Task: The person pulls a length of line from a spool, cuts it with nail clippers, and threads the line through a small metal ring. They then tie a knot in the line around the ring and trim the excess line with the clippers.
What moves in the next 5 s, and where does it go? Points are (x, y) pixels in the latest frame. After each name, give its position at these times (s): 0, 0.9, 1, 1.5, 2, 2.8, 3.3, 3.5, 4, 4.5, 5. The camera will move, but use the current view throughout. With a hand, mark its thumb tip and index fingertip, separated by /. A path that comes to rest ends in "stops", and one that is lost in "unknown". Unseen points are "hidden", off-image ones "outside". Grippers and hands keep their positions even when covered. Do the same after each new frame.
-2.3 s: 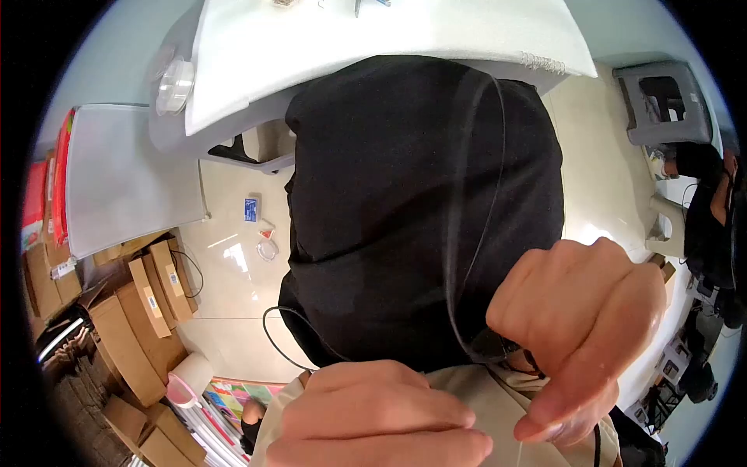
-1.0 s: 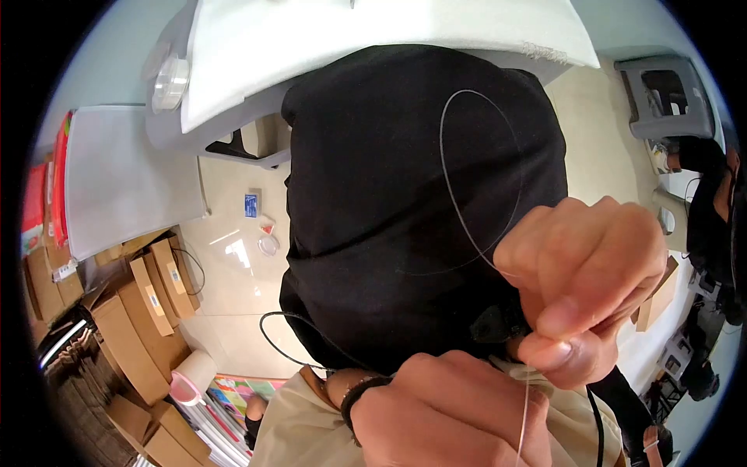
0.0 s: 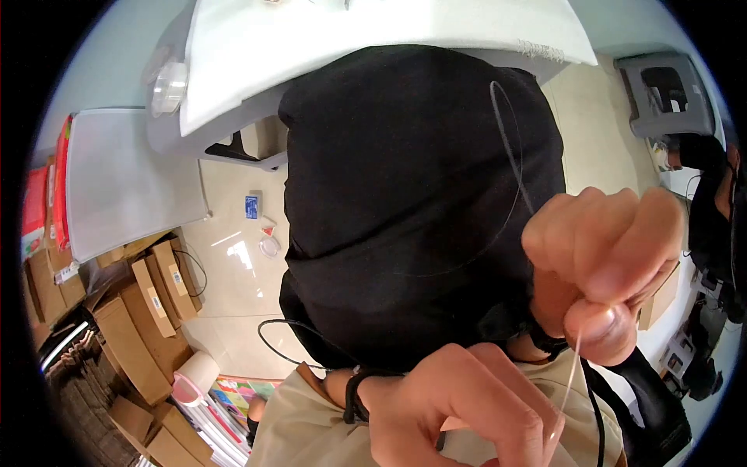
clear fishing line: (519, 187) (491, 312) hidden hidden hidden (373, 291) hidden hidden hidden hidden (420, 328)
left hand: outside outside/(480, 459) outside/(477, 457) outside/(447, 462) outside outside/(398, 449) outside/(422, 443) outside/(412, 440) outside/(445, 450) outside/(473, 458) outside
right hand: (550, 352)/(604, 282) outside outside outside/(521, 437) (468, 455)/(491, 411) outside outside/(429, 466) (410, 462)/(439, 415) outside/(493, 431) (460, 446)/(518, 388) outside/(513, 421)

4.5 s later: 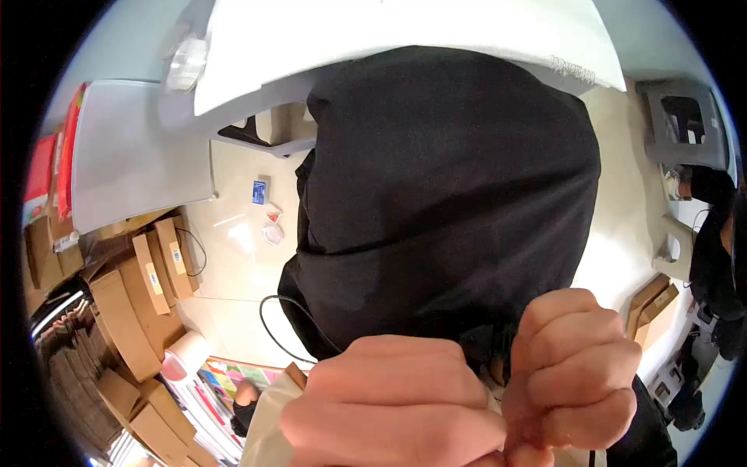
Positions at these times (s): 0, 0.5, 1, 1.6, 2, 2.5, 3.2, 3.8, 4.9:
clear fishing line: hidden (445, 353) (476, 418) (509, 245) (551, 347) (512, 265) (541, 181) (514, 155) (390, 140)
small metal fishing hook: hidden hidden (457, 435) hidden hidden hidden hidden hidden (458, 309)
left hand: outside outside (431, 449)/(440, 446) (468, 351)/(456, 332) (469, 349)/(491, 340) (477, 312)/(499, 306) (477, 314)/(496, 299) (509, 368)/(504, 341) (416, 299)/(384, 275)
right hand: outside/(538, 420) outside/(523, 448) (483, 380)/(527, 348) (509, 318)/(544, 305) (582, 347)/(603, 334) (561, 250)/(553, 198) (522, 329)/(558, 291) (516, 343)/(536, 362) (469, 289)/(506, 293)

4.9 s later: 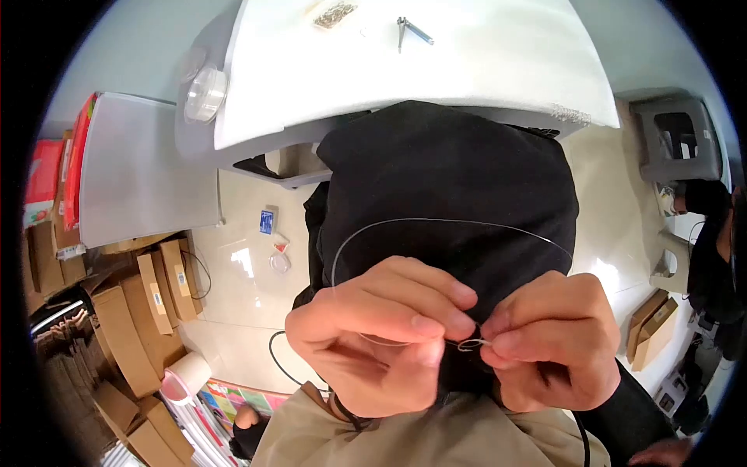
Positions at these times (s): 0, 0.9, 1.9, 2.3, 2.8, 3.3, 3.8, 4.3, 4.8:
clear fishing line: (420, 219) (459, 229) (468, 240) (471, 253) (468, 258) (486, 258) (494, 267) (502, 280) (373, 359)
small metal fishing hook: (469, 344) (504, 349) (502, 315) (514, 316) (547, 308) (533, 343) (530, 344) (481, 382) outside
left hand: (439, 338)/(421, 325) (478, 354)/(483, 346) (487, 343)/(486, 322) (481, 348)/(480, 330) (498, 340)/(494, 320) (470, 331)/(470, 314) (447, 338)/(440, 323) (415, 345)/(444, 325) (383, 422)/(381, 442)
right hand: (475, 328)/(503, 333) (514, 353)/(535, 333) (511, 350)/(514, 317) (518, 335)/(524, 318) (545, 343)/(543, 313) (569, 330)/(560, 308) (612, 327)/(598, 307) (566, 379)/(560, 306) (577, 319)/(557, 273)

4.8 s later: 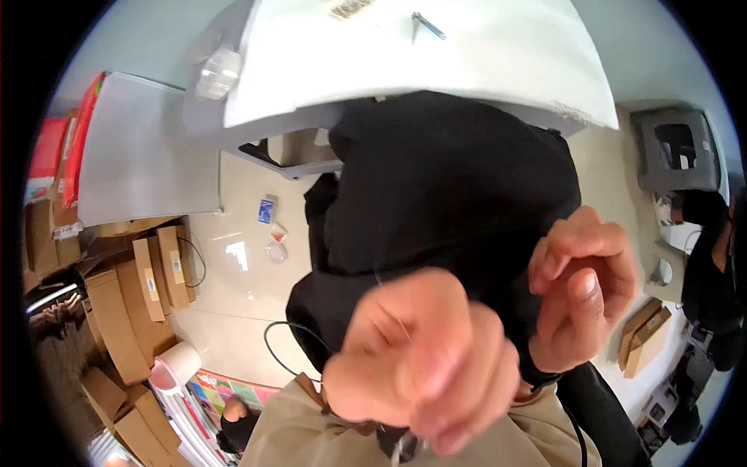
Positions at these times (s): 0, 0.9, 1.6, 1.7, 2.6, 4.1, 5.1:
clear fishing line: (391, 309) (473, 330) (498, 301) (516, 289) (533, 279) (521, 334) hidden
left hand: (407, 369)/(405, 393) outside outside (519, 462)/(516, 461) (324, 443)/(298, 438) outside outside
right hand: (588, 278)/(565, 240) (576, 442)/(604, 392) (540, 466)/outside (523, 441)/outside outside outside/(567, 454) (583, 428)/(578, 401)

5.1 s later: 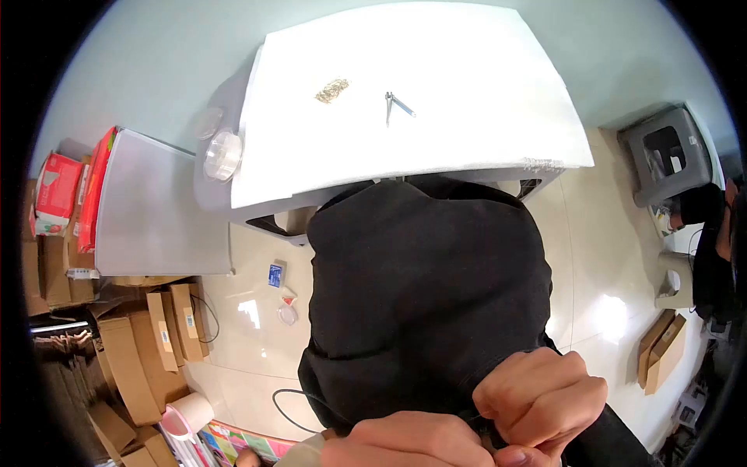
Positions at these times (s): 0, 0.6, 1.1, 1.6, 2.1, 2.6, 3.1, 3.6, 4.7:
clear fishing line: hidden hidden hidden hidden (476, 431) (543, 429) (529, 408) (516, 388) (503, 373)
left hand: outside outside (496, 460)/(466, 444) (401, 341)/(383, 335) (420, 394)/(401, 391) outside (509, 465)/(505, 449) (512, 454)/(490, 443) outside
right hand: (499, 464)/(519, 442) (510, 455)/(521, 437) outside (542, 457)/(523, 416) outside/(532, 424) outside/(577, 424) (561, 459)/(561, 418) outside/(558, 405) (506, 420)/(543, 394)

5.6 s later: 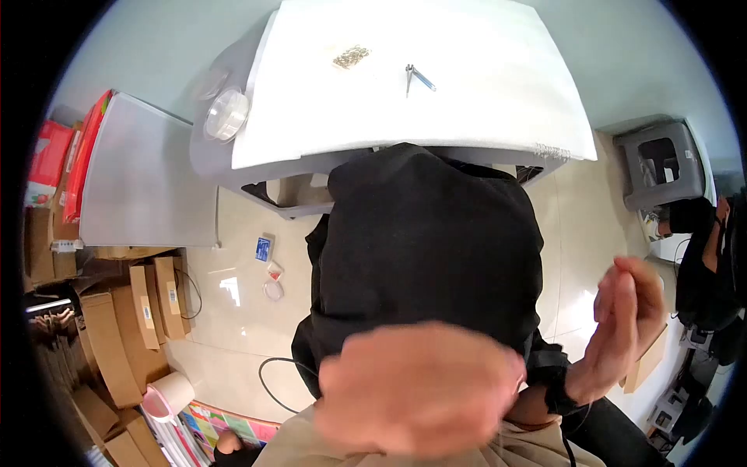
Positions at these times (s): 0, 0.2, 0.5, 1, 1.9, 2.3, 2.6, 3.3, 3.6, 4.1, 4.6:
clear fishing line: (528, 312) (524, 307) (526, 313) (528, 323) (531, 339) (530, 299) (510, 263) (464, 231) (483, 239) (526, 287) (505, 262)
small metal fishing hook: hidden (459, 327) hidden hidden hidden hidden hidden hidden (429, 280) (479, 296) (453, 289)
metal nail clippers: (416, 76) (416, 76) (416, 76) (416, 76) (416, 76) (416, 76) (416, 76) (412, 81) (504, 124) (518, 339) (465, 328)
left hand: (507, 388)/(494, 388) (479, 330)/(445, 290) (481, 326)/(456, 282) (521, 362)/(531, 351) (501, 361)/(511, 347) (458, 329)/(451, 319) (414, 312)/(399, 302) (349, 296)/(325, 268) (411, 284)/(375, 235) (472, 302)/(435, 273) (449, 293)/(417, 279)
right hand: (624, 281)/(612, 274) (570, 408)/(588, 363) outside/(627, 451) (501, 382)/(531, 366) (525, 360)/(542, 341) (594, 324)/(588, 303) (499, 94)/(515, 101) (417, 95)/(428, 77) (503, 150)/(505, 128) (503, 368)/(532, 301) (437, 399)/(462, 297)

